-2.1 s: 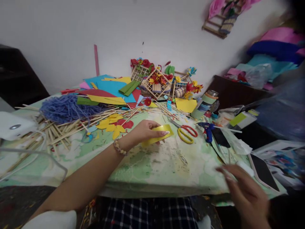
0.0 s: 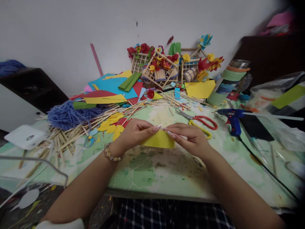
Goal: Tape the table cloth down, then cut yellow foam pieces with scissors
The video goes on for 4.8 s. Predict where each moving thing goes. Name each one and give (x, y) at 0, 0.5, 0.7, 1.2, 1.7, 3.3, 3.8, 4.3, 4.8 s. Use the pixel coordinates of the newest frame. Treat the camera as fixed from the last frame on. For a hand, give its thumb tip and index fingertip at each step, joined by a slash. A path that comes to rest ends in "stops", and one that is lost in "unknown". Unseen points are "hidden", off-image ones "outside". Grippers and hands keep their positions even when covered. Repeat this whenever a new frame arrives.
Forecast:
yellowish roll of clear tape: (159, 138) (160, 142) (160, 141) (160, 140) (162, 145) (160, 137) (158, 136) (161, 139) (165, 141)
left hand: (161, 129)/(155, 139) (163, 132)/(158, 140) (162, 131)/(158, 139) (162, 129)/(153, 140) (165, 135)/(160, 142) (160, 150)/(163, 150) (146, 136)/(156, 140) (142, 120)/(150, 133) (157, 125)/(157, 137)
right hand: (171, 137)/(162, 133) (173, 138)/(163, 138) (172, 138)/(163, 137) (167, 136)/(164, 131) (185, 120)/(185, 128) (202, 116)/(195, 129) unknown

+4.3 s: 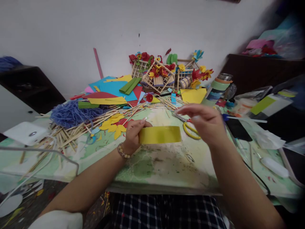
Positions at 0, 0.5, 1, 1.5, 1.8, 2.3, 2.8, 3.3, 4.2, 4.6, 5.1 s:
yellowish roll of clear tape: (160, 135) (163, 137) (164, 141) (163, 137) (164, 137) (161, 137) (160, 135) (158, 140) stops
left hand: (145, 118)/(151, 130) (157, 123)/(157, 134) (159, 125)/(158, 137) (159, 123)/(157, 134) (159, 123)/(157, 133) (163, 133)/(163, 132) (160, 130)/(161, 127) (162, 138)/(162, 135) (161, 137)/(163, 135) (163, 133)/(159, 134) (162, 135)/(163, 133)
right hand: (194, 120)/(183, 113) (173, 130)/(172, 133) (179, 122)/(177, 129) (225, 135)/(198, 125) (167, 145)/(162, 130) (161, 147)/(162, 131) (159, 147)/(164, 130) (158, 157)/(162, 121) (158, 156)/(159, 122) (157, 155)/(158, 122) (159, 153)/(161, 121)

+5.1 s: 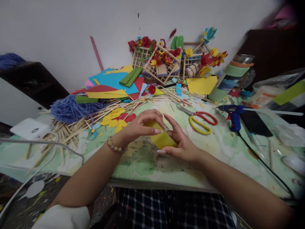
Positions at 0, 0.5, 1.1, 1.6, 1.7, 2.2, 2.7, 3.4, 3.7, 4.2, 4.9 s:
yellowish roll of clear tape: (161, 136) (159, 137) (159, 136) (160, 137) (161, 136) (160, 137) (163, 137) (163, 135) (165, 136) (174, 144) (166, 131)
left hand: (164, 133)/(165, 130) (165, 131)/(162, 131) (163, 133)/(165, 131) (165, 131)/(161, 132) (167, 130)/(161, 131) (163, 129)/(159, 130) (165, 129)/(166, 132) (163, 118)/(164, 131) (171, 129)/(163, 132) (173, 148)/(176, 133) (166, 126)/(163, 131)
right hand: (161, 152)/(163, 115) (159, 154)/(162, 116) (160, 153)/(163, 115) (158, 155)/(162, 115) (158, 155)/(162, 114) (159, 155)/(161, 115) (161, 153)/(164, 114) (163, 151)/(163, 114) (164, 151)/(164, 114) (190, 129)/(180, 112) (169, 132)/(166, 127)

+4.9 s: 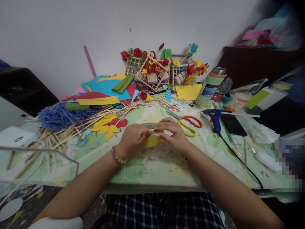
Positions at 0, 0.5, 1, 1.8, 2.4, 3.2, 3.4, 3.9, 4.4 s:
left hand: (152, 130)/(151, 135) (150, 126)/(152, 133) (147, 120)/(151, 129) (148, 122)/(151, 131) (137, 115)/(149, 129) (150, 122)/(152, 133) (157, 128)/(152, 138) (154, 126)/(147, 138) (144, 120)/(142, 130)
right hand: (156, 135)/(153, 130) (158, 131)/(158, 134) (162, 124)/(161, 126) (161, 125)/(164, 132) (174, 114)/(171, 123) (182, 110)/(183, 122) (178, 115)/(178, 124) (187, 108)/(191, 122) (200, 104)/(205, 115)

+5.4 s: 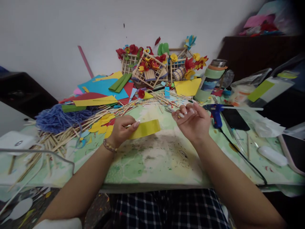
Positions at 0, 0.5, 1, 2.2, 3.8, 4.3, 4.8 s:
yellowish roll of clear tape: (143, 129) (144, 132) (145, 130) (141, 123) (131, 121) (129, 121) (139, 136)
left hand: (139, 123)/(129, 132) (142, 126)/(137, 132) (140, 120)/(137, 129) (132, 110)/(135, 119) (120, 112)/(118, 114) (116, 107)/(118, 112) (136, 116)/(139, 119)
right hand: (193, 101)/(194, 113) (168, 110)/(167, 117) (159, 126)/(163, 132) (153, 124)/(163, 130) (157, 127)/(168, 129) (159, 126)/(169, 129) (118, 80)/(146, 104)

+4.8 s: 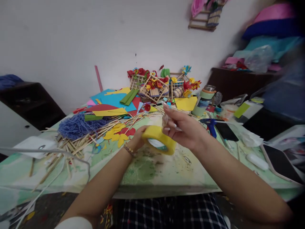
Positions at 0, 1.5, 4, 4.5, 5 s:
yellowish roll of clear tape: (159, 140) (179, 178) (157, 143) (158, 141) (153, 134)
left hand: (151, 125)/(152, 128) (186, 163)/(179, 138) (152, 126)/(154, 129) (150, 125)/(152, 124) (143, 121)/(145, 121)
right hand: (161, 105)/(171, 118) (253, 174)/(205, 140) (151, 112)/(149, 113) (153, 113)/(151, 108) (155, 158)/(143, 141)

